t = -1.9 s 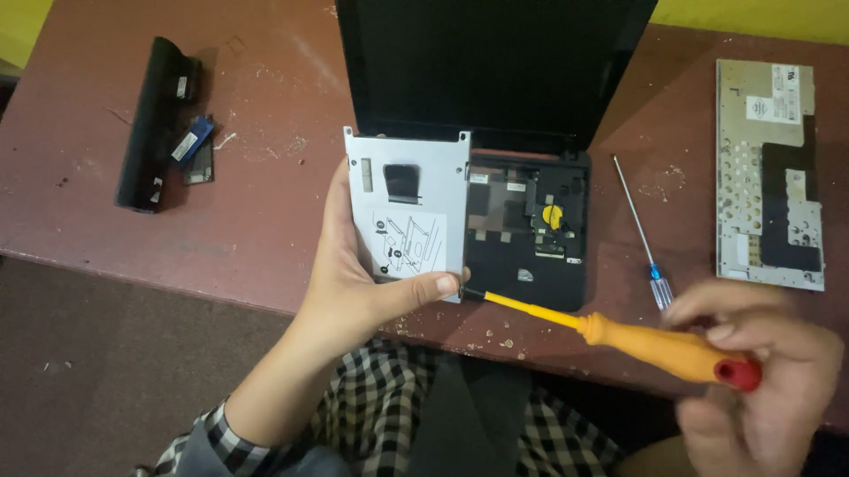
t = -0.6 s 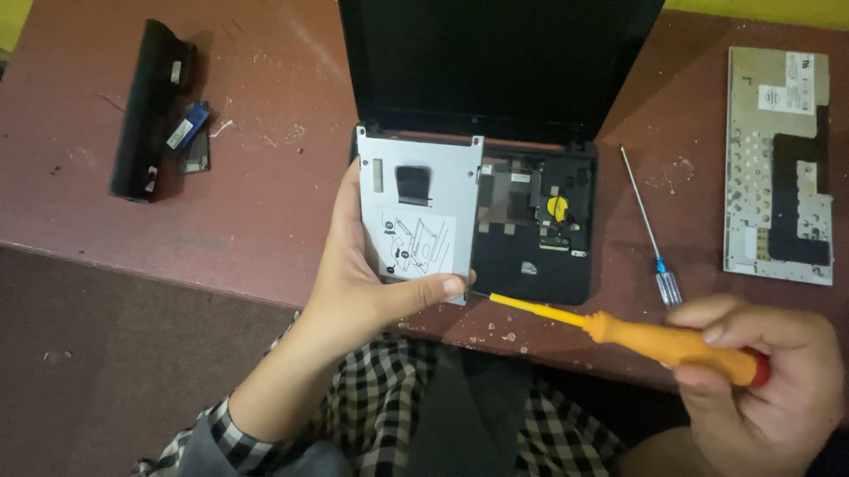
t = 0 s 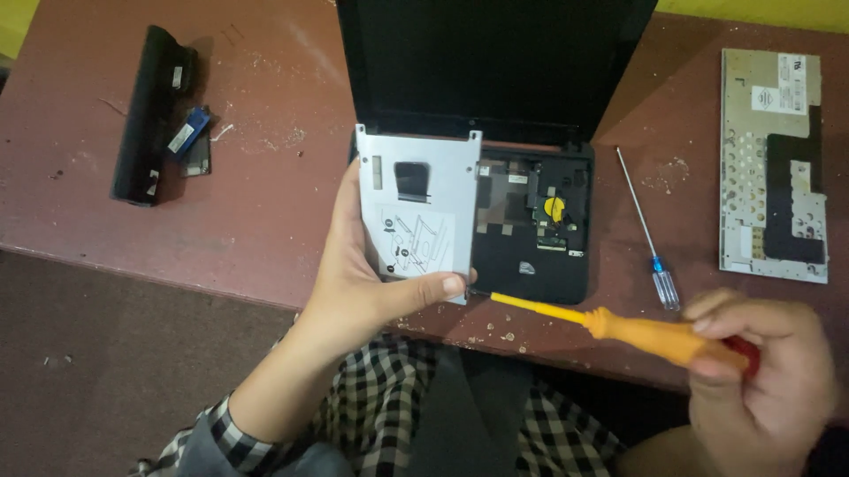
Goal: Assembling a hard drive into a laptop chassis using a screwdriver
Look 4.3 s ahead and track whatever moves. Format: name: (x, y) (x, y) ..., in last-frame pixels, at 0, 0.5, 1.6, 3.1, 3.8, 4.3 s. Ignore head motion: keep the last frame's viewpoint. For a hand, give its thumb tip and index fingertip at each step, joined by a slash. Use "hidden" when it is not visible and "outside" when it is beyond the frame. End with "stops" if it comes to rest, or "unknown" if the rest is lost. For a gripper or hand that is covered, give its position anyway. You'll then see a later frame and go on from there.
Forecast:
hard drive in silver metal caddy: (418, 213) (417, 213) (418, 216) (476, 200) (497, 194) (498, 189)
yellow-orange screwdriver with red cap: (634, 333) (635, 338) (634, 337) (785, 256) (754, 231) (753, 230)
left hand: (456, 284)/(397, 160) (455, 281)/(396, 155) (455, 287)/(399, 160) (480, 244)/(491, 158) (484, 233)/(513, 169) (478, 230)/(512, 180)
right hand: (696, 362)/(724, 328) (700, 370)/(748, 341) (704, 380)/(713, 324) (838, 257)/(840, 266) (798, 234)/(801, 241) (795, 232)/(801, 241)

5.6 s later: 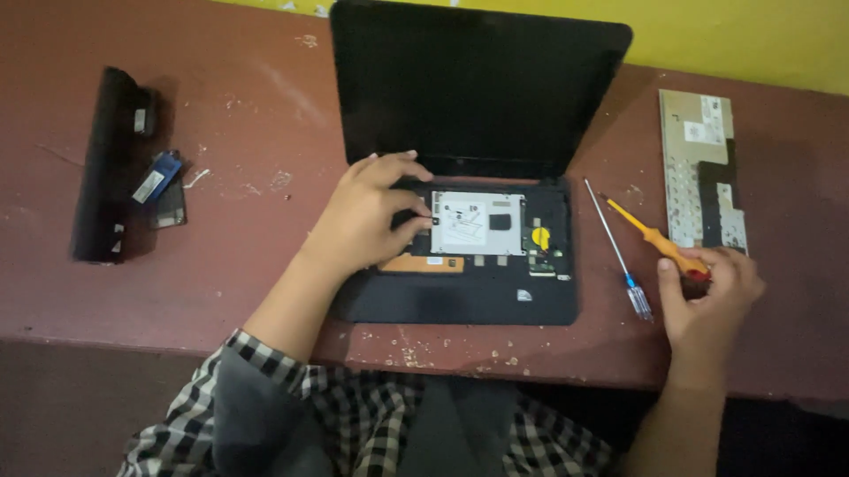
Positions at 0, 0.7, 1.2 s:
left hand: (427, 224)/(425, 218) (439, 224)/(433, 216) (447, 227)/(442, 210)
right hand: (667, 265)/(683, 255) (570, 307)/(579, 279) (535, 340)/(575, 280)

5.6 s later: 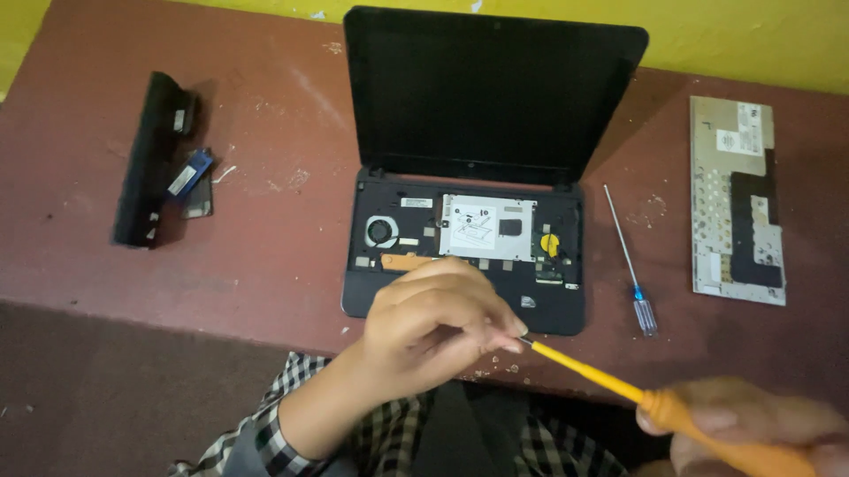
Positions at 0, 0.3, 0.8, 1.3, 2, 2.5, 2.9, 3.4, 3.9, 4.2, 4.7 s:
yellow-orange screwdriver with red cap: (677, 415) (713, 307) (592, 158) (578, 164) (563, 166) (554, 158) (564, 164) (585, 159) (566, 182) (576, 179) (565, 162)
left hand: (522, 349)/(501, 336) (498, 275)/(507, 198) (481, 257)/(500, 206) (491, 269)/(503, 208) (490, 278)/(501, 210) (491, 281)/(501, 210) stops
right hand: (826, 475)/(788, 434) (760, 335)/(810, 314) (613, 136)/(641, 119) (586, 145)/(616, 130) (566, 146)/(574, 144) (578, 132)/(570, 127) (572, 136)/(587, 142) (609, 144)/(623, 126) (563, 177)/(575, 166) (607, 173)/(583, 170) (571, 157)/(604, 135)

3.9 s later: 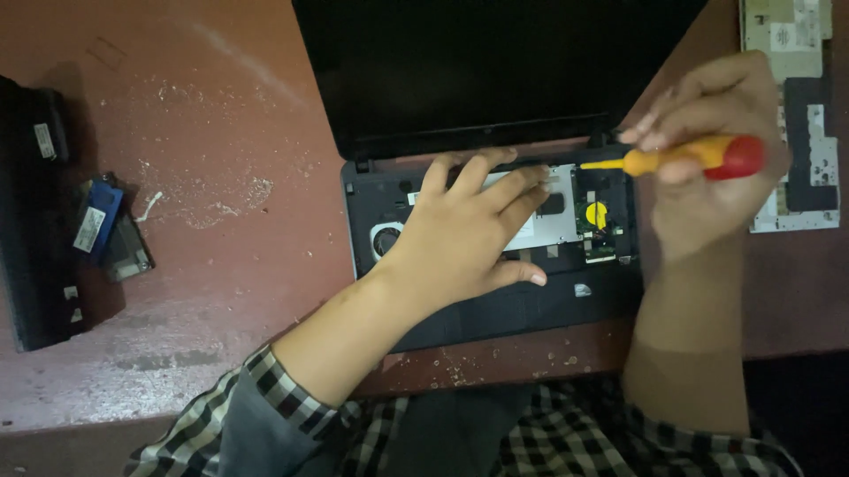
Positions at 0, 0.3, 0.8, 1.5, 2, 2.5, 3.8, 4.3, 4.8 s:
yellow-orange screwdriver with red cap: (661, 160) (671, 151) (654, 128) (676, 133) (666, 141) (663, 137) (665, 139) (647, 139) (658, 157)
left hand: (543, 276)/(539, 186) (542, 277)/(538, 184) (544, 281)/(538, 186) (543, 282)/(542, 185) (546, 278)/(542, 183) (549, 276)/(541, 184) (546, 281)/(543, 184) (548, 280)/(543, 185) (254, 245)/(255, 201)
right hand: (669, 160)/(663, 129) (730, 145)/(677, 134) (668, 123)/(719, 82) (695, 113)/(752, 91) (676, 138)/(714, 104) (724, 127)/(717, 99) (730, 135)/(717, 101) (635, 101)/(667, 130) (679, 120)/(702, 129)

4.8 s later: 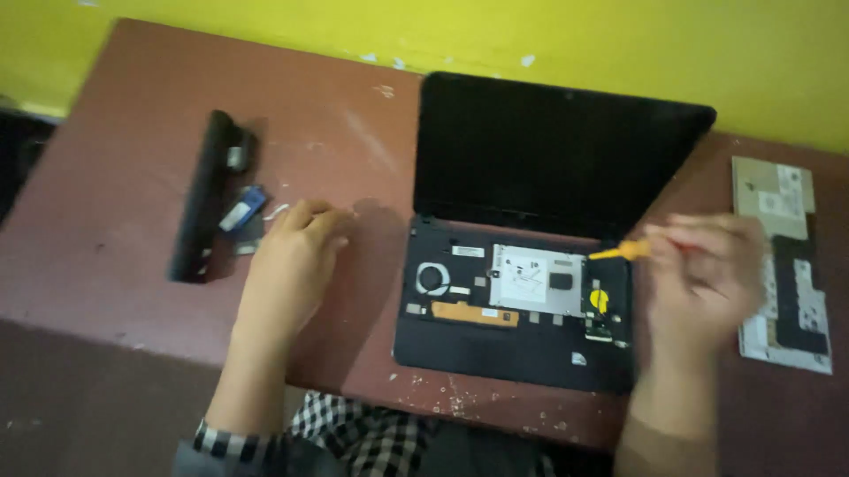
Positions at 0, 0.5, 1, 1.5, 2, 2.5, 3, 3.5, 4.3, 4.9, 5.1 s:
yellow-orange screwdriver with red cap: (637, 249) (808, 320) (757, 307) (756, 308) (732, 304) (752, 280) (638, 276) (642, 274) (592, 277) stops
left hand: (340, 248)/(351, 219) (339, 231)/(347, 222) (346, 230)/(343, 224) (339, 243)/(350, 220) (337, 230)/(340, 224) (513, 235)/(515, 235) (506, 226)/(497, 223) (502, 230)/(512, 207) (493, 224)/(490, 206) (491, 224)/(484, 207) (491, 223)/(483, 208)
right hand: (652, 228)/(665, 234) outside (831, 303)/(846, 316) (835, 310)/outside (814, 303)/(825, 317) (822, 299)/outside (714, 291)/(738, 281) (703, 309)/(734, 305) (638, 325)/(672, 320) (618, 337)/(656, 329) (623, 331)/(659, 326)

